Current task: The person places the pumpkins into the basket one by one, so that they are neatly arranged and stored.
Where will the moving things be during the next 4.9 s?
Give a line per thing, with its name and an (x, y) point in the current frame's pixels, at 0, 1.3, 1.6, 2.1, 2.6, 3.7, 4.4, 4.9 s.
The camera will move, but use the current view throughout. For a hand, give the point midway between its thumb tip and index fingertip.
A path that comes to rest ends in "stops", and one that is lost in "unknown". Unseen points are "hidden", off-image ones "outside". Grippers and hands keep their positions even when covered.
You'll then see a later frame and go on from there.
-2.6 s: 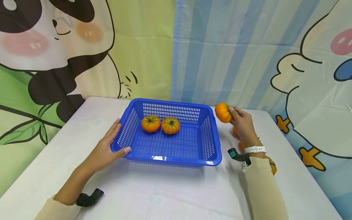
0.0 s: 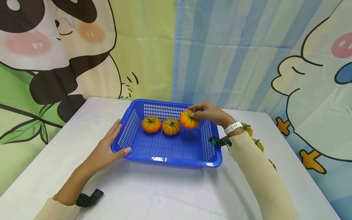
small orange pumpkin: (189, 120) (188, 126) stops
right hand: (188, 113) (186, 120) (186, 121) (186, 122) (186, 120) (193, 110) (208, 113) (225, 118)

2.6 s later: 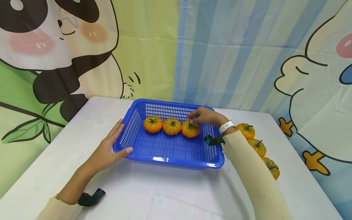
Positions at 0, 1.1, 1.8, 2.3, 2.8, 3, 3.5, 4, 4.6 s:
right hand: (188, 120) (195, 111) (210, 114) (228, 118) (249, 128) (258, 132) (287, 144) (293, 163) (275, 166)

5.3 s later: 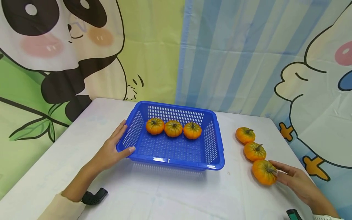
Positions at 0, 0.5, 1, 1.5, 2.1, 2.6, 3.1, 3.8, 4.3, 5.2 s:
small orange pumpkin: (265, 172) (261, 171) (254, 164) (247, 153) (237, 144) (229, 138) (218, 131) (204, 123) (195, 119) (174, 123)
right hand: (270, 169) (268, 168) (259, 160) (254, 149) (244, 140) (235, 134) (223, 127) (208, 118) (200, 114) (178, 116)

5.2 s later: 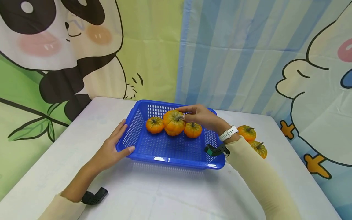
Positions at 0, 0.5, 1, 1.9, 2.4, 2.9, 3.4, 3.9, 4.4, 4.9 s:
small orange pumpkin: (174, 122) (164, 125) (155, 129) (145, 141) (148, 146) (145, 147) (149, 147) stops
right hand: (178, 115) (167, 119) (156, 122) (143, 134) (145, 139) (146, 138) (142, 131) (147, 120) (158, 112) (168, 113)

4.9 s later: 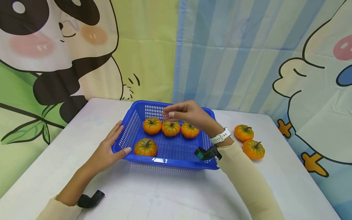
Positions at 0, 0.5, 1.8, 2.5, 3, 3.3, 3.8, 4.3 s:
right hand: (165, 114) (181, 117) (224, 130) (260, 136) (272, 143) (266, 146) (261, 146) (258, 147)

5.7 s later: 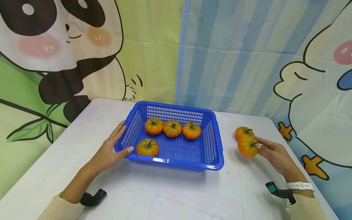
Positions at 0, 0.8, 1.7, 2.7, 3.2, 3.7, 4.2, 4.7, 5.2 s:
small orange pumpkin: (249, 145) (239, 139) (226, 134) (203, 125) (198, 120) (187, 122) (175, 129) (171, 138) (174, 143)
right hand: (254, 142) (245, 135) (232, 128) (208, 119) (204, 114) (190, 115) (177, 122) (170, 131) (172, 136)

